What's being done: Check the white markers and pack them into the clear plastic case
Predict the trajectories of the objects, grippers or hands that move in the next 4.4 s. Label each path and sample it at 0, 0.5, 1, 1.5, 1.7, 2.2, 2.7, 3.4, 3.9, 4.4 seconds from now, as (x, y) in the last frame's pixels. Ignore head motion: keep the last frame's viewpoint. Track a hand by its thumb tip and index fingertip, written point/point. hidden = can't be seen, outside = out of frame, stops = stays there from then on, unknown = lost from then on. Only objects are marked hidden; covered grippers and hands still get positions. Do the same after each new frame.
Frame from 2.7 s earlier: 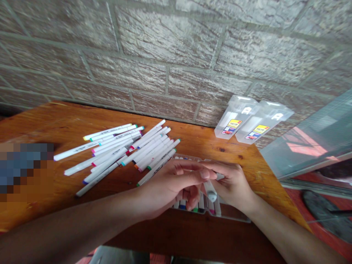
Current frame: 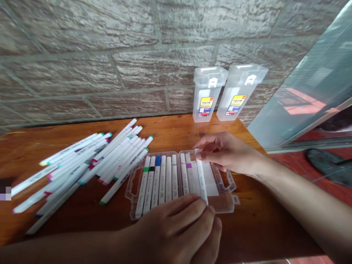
white marker with pale grey-green end: (201, 180) (198, 178) (198, 177) (197, 178) (197, 178) (197, 178) (197, 177) (197, 177) (194, 183) (194, 183)
left hand: (208, 244)/(218, 226) (203, 224)/(212, 214) (201, 219)/(211, 211) (200, 221)/(210, 213) (198, 219)/(209, 212) (199, 220)/(209, 212) (200, 218)/(206, 212) (202, 217)/(204, 216) (201, 220)/(203, 217) (75, 197)/(87, 196)
right hand: (194, 157)/(195, 155) (192, 161)/(191, 158) (193, 162)/(190, 158) (193, 163)/(190, 160) (193, 163)/(190, 161) (192, 163)/(191, 161) (192, 164)/(191, 163) (192, 163)/(191, 162) (194, 150)/(200, 156) (164, 139)/(182, 145)

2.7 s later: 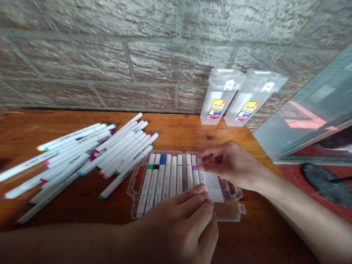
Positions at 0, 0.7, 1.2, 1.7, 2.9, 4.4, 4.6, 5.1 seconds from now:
white marker with pale grey-green end: (203, 181) (203, 180) (201, 188) stops
white marker with thin dark band: (50, 197) (50, 197) (50, 197) hidden (28, 227) (169, 141) (169, 141) (167, 148)
left hand: (206, 225)/(212, 219) (208, 225)/(209, 223) (208, 227)/(208, 224) (73, 189)/(85, 188) (35, 227)/(46, 224) (146, 150)/(159, 136) (145, 150)/(157, 136) (144, 147)/(156, 147)
right hand: (198, 166)/(196, 165) (199, 166)/(197, 164) (205, 153)/(207, 159) (178, 138)/(191, 146) (190, 134)/(198, 151) (190, 134)/(193, 143) (189, 135)/(192, 144) (189, 137)/(192, 148)

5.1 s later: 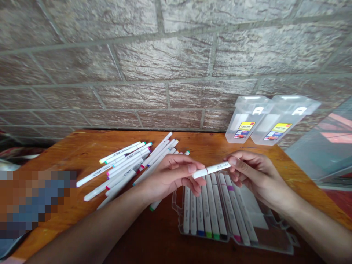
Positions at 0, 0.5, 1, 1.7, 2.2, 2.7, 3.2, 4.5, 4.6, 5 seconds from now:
white marker with thin dark band: (212, 169) (213, 166) (214, 166) (215, 165) (218, 164) (218, 167) (216, 168) (215, 170) (215, 171) (215, 174)
left hand: (197, 168)/(204, 168) (201, 179)/(204, 163) (195, 168)/(204, 163) (199, 172)/(203, 162) (199, 163)/(202, 161) (203, 167)/(200, 166) (203, 167)/(199, 168) (203, 171)/(202, 168) (203, 171)/(202, 169) (206, 177)/(205, 173)
right hand: (228, 160)/(230, 169) (229, 159)/(231, 169) (230, 160)/(231, 169) (231, 158)/(231, 168) (228, 161)/(229, 167) (225, 166)/(228, 172) (224, 167)/(225, 173) (222, 170)/(223, 174) (222, 170)/(222, 174) (217, 178)/(215, 175)

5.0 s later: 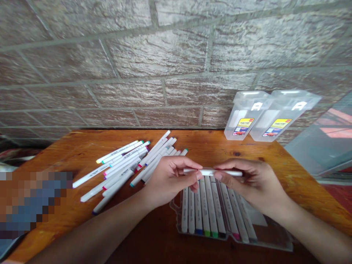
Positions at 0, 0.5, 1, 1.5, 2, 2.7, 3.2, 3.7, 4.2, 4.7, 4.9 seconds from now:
white marker with thin dark band: (212, 172) (213, 181) (213, 182) (212, 181) (211, 180) (208, 170) (207, 166) (208, 165) (210, 165) (211, 157) (213, 155)
left hand: (204, 175)/(203, 171) (209, 187)/(210, 182) (213, 187)/(208, 184) (212, 187)/(211, 182) (210, 180)/(207, 180) (200, 166)/(200, 168) (194, 160)/(194, 162) (193, 158)/(194, 160) (192, 158)/(196, 160) (194, 159)/(197, 155) (192, 160)/(198, 153)
right hand: (215, 176)/(213, 174) (210, 187)/(212, 186) (208, 188)/(211, 188) (209, 191)/(205, 186) (211, 186)/(208, 183) (219, 172)/(214, 171) (229, 169)/(221, 164) (237, 171)/(224, 161) (239, 171)/(225, 161) (235, 153)/(229, 150) (237, 150)/(230, 149)

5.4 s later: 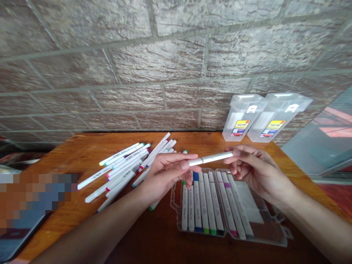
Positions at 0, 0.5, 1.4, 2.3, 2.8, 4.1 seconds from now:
white marker with thin dark band: (211, 158) (211, 158) (211, 170) (213, 177) (214, 177) (207, 162)
left hand: (190, 164)/(197, 155) (193, 161)/(196, 156) (202, 172)/(198, 173) (205, 181)/(209, 178) (205, 182)/(210, 180) (193, 161)/(197, 161)
right hand: (232, 151)/(227, 152) (234, 154)/(230, 154) (217, 176)/(219, 172) (211, 182)/(214, 178) (210, 181)/(215, 181) (224, 162)/(221, 160)

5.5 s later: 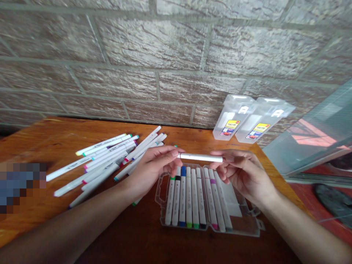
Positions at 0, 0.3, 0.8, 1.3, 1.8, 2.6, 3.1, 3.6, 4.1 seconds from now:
left hand: (180, 152)/(184, 154) (180, 152)/(185, 154) (178, 151)/(183, 150) (179, 153)/(185, 147) (182, 158)/(187, 148) (184, 155)/(187, 153) (187, 159)/(185, 159) stops
right hand: (226, 158)/(214, 153) (217, 158)/(211, 153) (221, 150)/(215, 150) (220, 150)/(216, 151) (221, 150)/(217, 152) (223, 148)/(219, 150) (221, 151)/(217, 154) (219, 153)/(216, 160) (217, 154)/(213, 162)

